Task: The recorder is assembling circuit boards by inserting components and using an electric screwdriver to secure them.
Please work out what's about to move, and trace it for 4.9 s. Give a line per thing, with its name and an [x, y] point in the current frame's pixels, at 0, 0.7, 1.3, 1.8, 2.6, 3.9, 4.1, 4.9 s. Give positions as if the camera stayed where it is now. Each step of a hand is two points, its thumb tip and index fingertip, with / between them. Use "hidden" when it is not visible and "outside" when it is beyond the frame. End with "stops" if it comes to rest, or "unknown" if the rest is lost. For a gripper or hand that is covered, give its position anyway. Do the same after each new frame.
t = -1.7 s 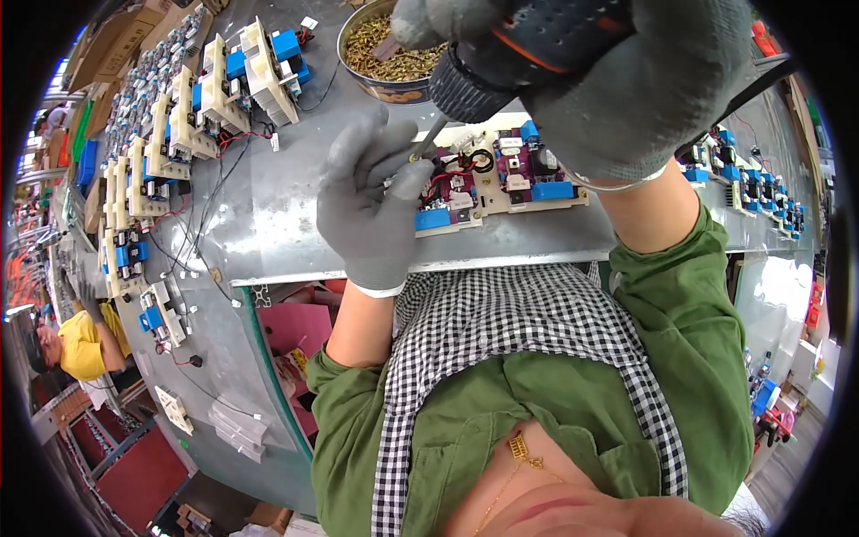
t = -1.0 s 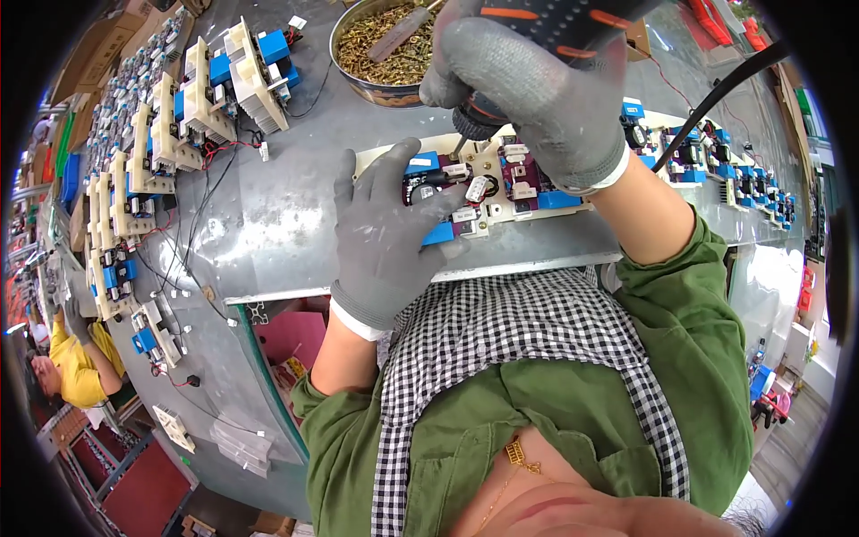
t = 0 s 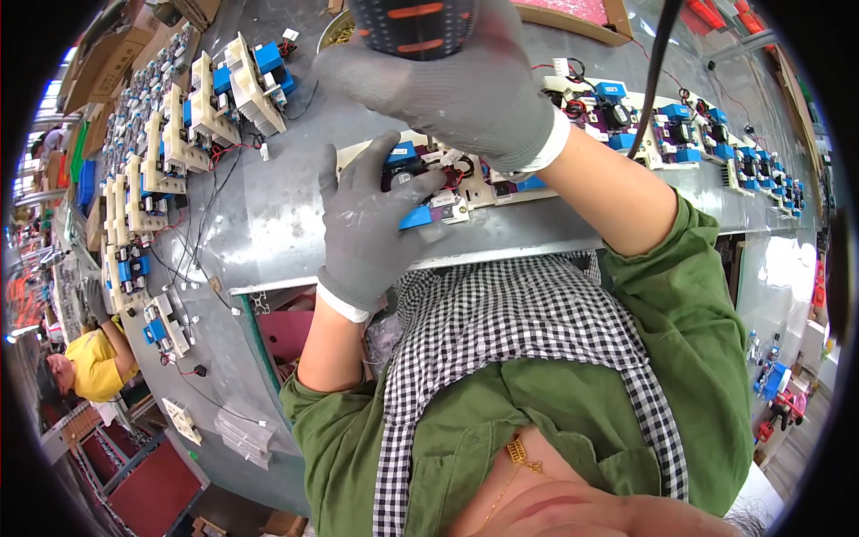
black and orange electric screwdriver: [416, 27] [473, 10] [453, 19] [449, 19] [264, 130] [358, 66] [357, 91] [301, 144]
small brass screw: hidden hidden hidden hidden [319, 183] [357, 153] [347, 177] [298, 196]
left hand: [438, 228]/[439, 177] [380, 65]/[382, 47] [368, 73]/[361, 63] [306, 99]/[302, 99] [322, 188]/[310, 171] [299, 193]/[291, 182] [301, 197]/[294, 187] [379, 221]/[374, 210]

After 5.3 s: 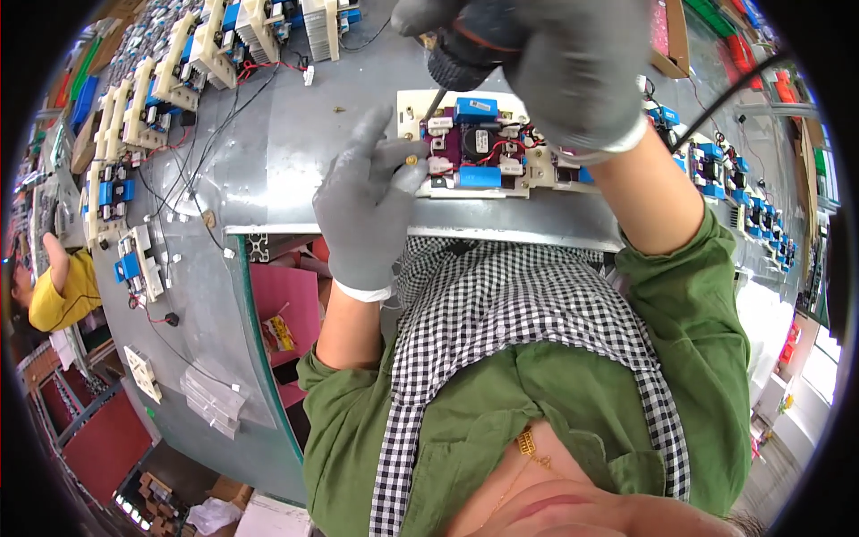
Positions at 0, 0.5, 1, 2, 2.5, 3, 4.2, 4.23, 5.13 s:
black and orange electric screwdriver: [486, 38] [561, 77] [674, 119] [586, 35] [584, 48] [627, 92] [798, 132] [804, 133] hidden
small brass screw: [412, 161] [420, 158] [518, 186] hidden hidden [503, 187] stops
left hand: [418, 169]/[391, 114] [434, 168]/[377, 106] [479, 195]/[487, 139] unknown
right hand: outside [532, 43]/outside [565, 130]/[584, 78] [421, 68]/[437, 28] [427, 82]/[445, 17] outside unknown

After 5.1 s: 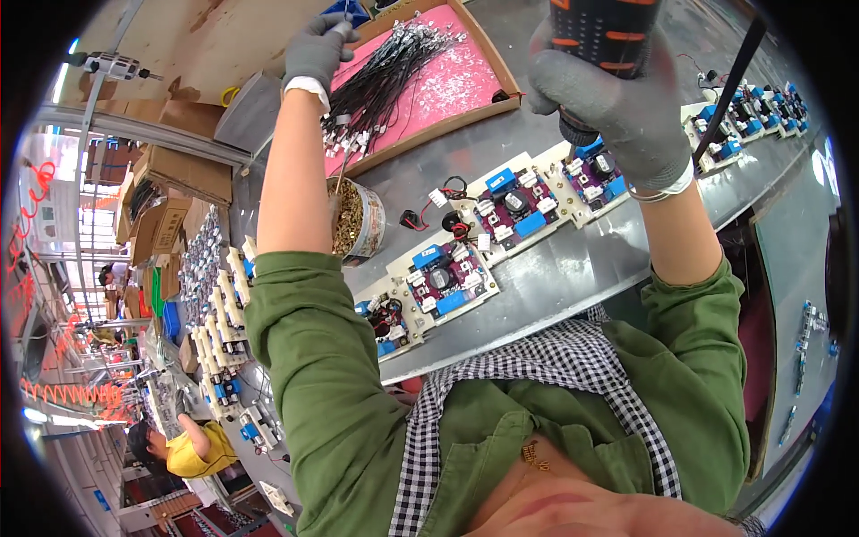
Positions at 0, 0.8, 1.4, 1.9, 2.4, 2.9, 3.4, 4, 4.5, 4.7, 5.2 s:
black and orange electric screwdriver: [600, 38] [360, 329] [325, 361] [333, 354] [317, 369] [323, 365] [341, 324] [333, 344] [348, 328] [351, 319] [345, 334]
black wire with white connector: [346, 13] [325, 355] [319, 398] [319, 397] [323, 394] [324, 393] [316, 353] [319, 346] [331, 336] stops
left hand: [350, 25]/[352, 25] [316, 364]/[311, 365] [346, 371]/[350, 374] [349, 369]/[349, 371] [353, 368]/[352, 368] [352, 367]/[351, 367] [390, 352]/[357, 342] [381, 350]/[366, 344] [389, 350]/[372, 341] [395, 346]/[375, 339] [380, 342]/[369, 342]
right hand: [520, 42]/outside [292, 323]/[287, 287] [272, 365]/[272, 321] [298, 349]/[282, 324] [274, 358]/[281, 350] [287, 363]/[289, 353] [308, 279]/[280, 302] [301, 298]/[266, 317] [318, 288]/[297, 308] [303, 292]/[300, 290] [309, 331]/[298, 313]

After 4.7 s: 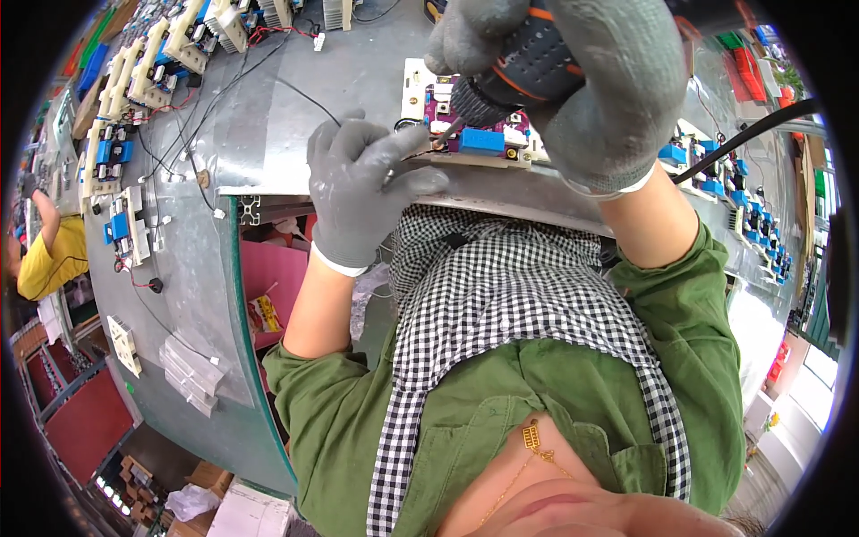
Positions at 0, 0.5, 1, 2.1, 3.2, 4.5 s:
black and orange electric screwdriver: [530, 64] [508, 73] [513, 72] [465, 18] [418, 8] [504, 100]
black wire with white connector: [329, 114] [324, 113] [325, 112] [359, 106] [377, 143] [377, 143]
left hand: [435, 168]/[422, 139] [410, 151]/[401, 141] [404, 147]/[392, 145] [427, 160]/[422, 142] unknown
right hand: outside [454, 17]/outside outside [306, 72]/[346, 25] [301, 64]/[341, 12] [381, 31]/outside

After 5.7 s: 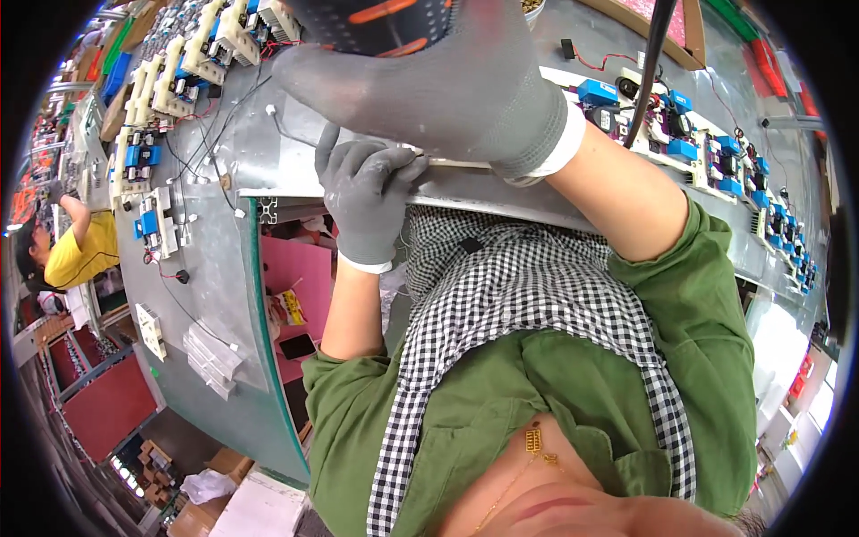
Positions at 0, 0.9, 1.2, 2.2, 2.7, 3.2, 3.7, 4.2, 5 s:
black and orange electric screwdriver: [376, 21] [284, 13] [293, 18] [288, 51] [342, 38] [389, 31] [430, 29] [424, 28] [557, 21]
black wire with white connector: [309, 144] [357, 186] [357, 186] [322, 149] [327, 144] stops
right hand: [271, 74]/outside [254, 82]/outside [261, 82]/outside [249, 74]/outside [257, 72]/outside [293, 43]/outside outside outside outside

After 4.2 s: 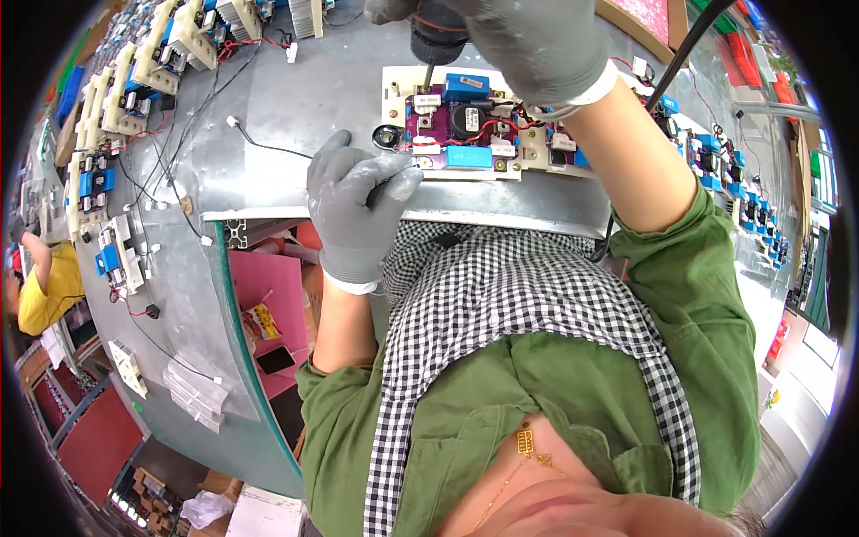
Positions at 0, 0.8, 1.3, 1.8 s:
black and orange electric screwdriver: [440, 27] [581, 31] [562, 28] [639, 105]
right hand: outside outside outside [727, 34]/outside

